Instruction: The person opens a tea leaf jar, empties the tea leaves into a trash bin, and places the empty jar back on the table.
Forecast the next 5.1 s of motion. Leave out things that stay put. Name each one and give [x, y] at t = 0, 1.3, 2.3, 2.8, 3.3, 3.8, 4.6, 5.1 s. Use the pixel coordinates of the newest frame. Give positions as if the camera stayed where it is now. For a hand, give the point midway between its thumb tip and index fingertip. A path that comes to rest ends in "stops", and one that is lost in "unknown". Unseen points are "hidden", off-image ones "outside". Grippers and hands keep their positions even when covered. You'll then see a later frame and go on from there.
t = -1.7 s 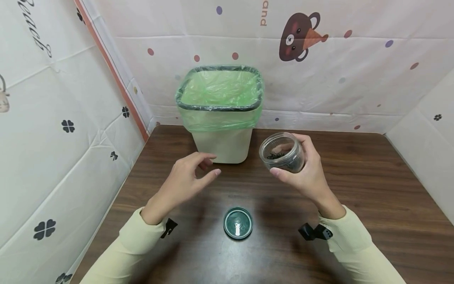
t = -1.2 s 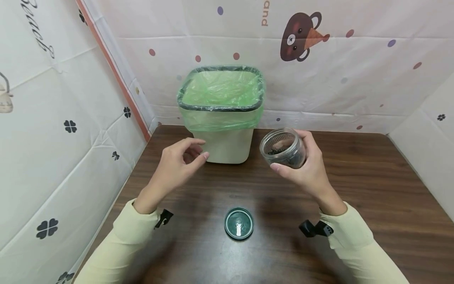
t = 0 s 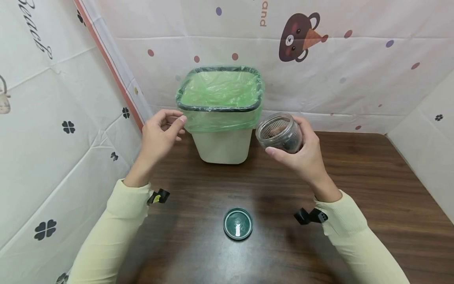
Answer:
clear glass tea jar: [280, 134] [281, 116] [279, 104] [277, 99] [278, 94] [273, 87] [271, 83] [269, 78]
left hand: [184, 115] [172, 89] [179, 83] [184, 87] [183, 89] stops
right hand: [278, 134] [276, 113] [277, 101] [276, 100] [277, 94] [270, 85] [267, 77] [271, 72]

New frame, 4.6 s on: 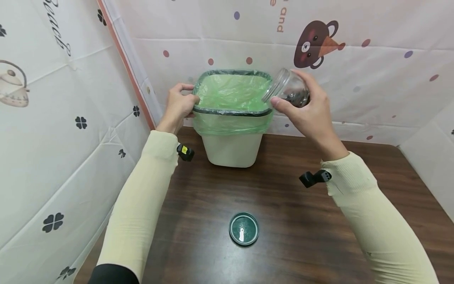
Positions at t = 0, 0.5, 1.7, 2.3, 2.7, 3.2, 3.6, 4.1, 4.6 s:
clear glass tea jar: [287, 89] [286, 84] [272, 82] [270, 84] [266, 85] [265, 85] [263, 85] stops
right hand: [284, 83] [288, 78] [275, 77] [270, 77] [264, 78] [263, 77] [261, 77] [260, 78] [257, 78]

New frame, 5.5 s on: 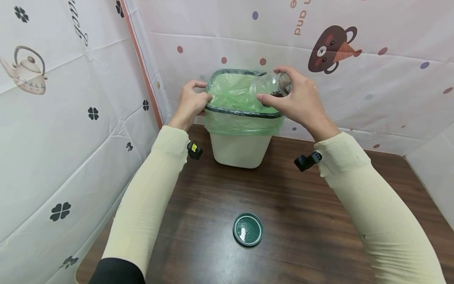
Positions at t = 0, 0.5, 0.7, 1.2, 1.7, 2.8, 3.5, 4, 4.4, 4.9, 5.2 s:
clear glass tea jar: [271, 87] [271, 86] [270, 86] [268, 88] [265, 89] [264, 89] [269, 87] [284, 87] [295, 93] [304, 99] [307, 105]
right hand: [269, 80] [268, 81] [267, 81] [263, 82] [261, 82] [259, 83] [267, 82] [284, 80] [296, 85] [307, 90] [306, 95]

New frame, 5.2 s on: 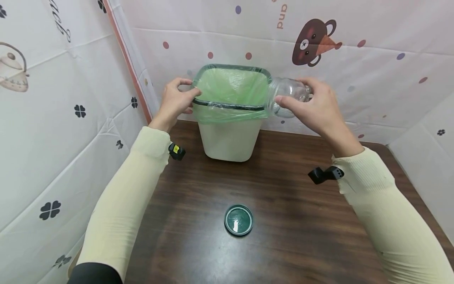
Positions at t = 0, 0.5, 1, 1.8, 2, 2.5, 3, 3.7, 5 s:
clear glass tea jar: [289, 97] [289, 107] [291, 119] [294, 133] [294, 138] [295, 148] [291, 156] [288, 166] [286, 182]
left hand: [196, 85] [196, 85] [196, 86] [195, 86] [195, 87] [195, 88] [195, 90] [194, 91] [196, 102]
right hand: [287, 88] [286, 105] [288, 115] [294, 130] [295, 135] [296, 145] [293, 152] [288, 163] [287, 182]

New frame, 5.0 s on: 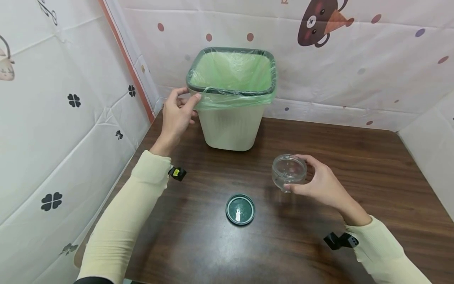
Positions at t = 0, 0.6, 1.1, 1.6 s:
clear glass tea jar: [289, 173] [285, 179] [286, 185] [285, 191]
left hand: [194, 90] [194, 93] [195, 97] [199, 99]
right hand: [291, 173] [288, 180] [288, 185] [289, 191]

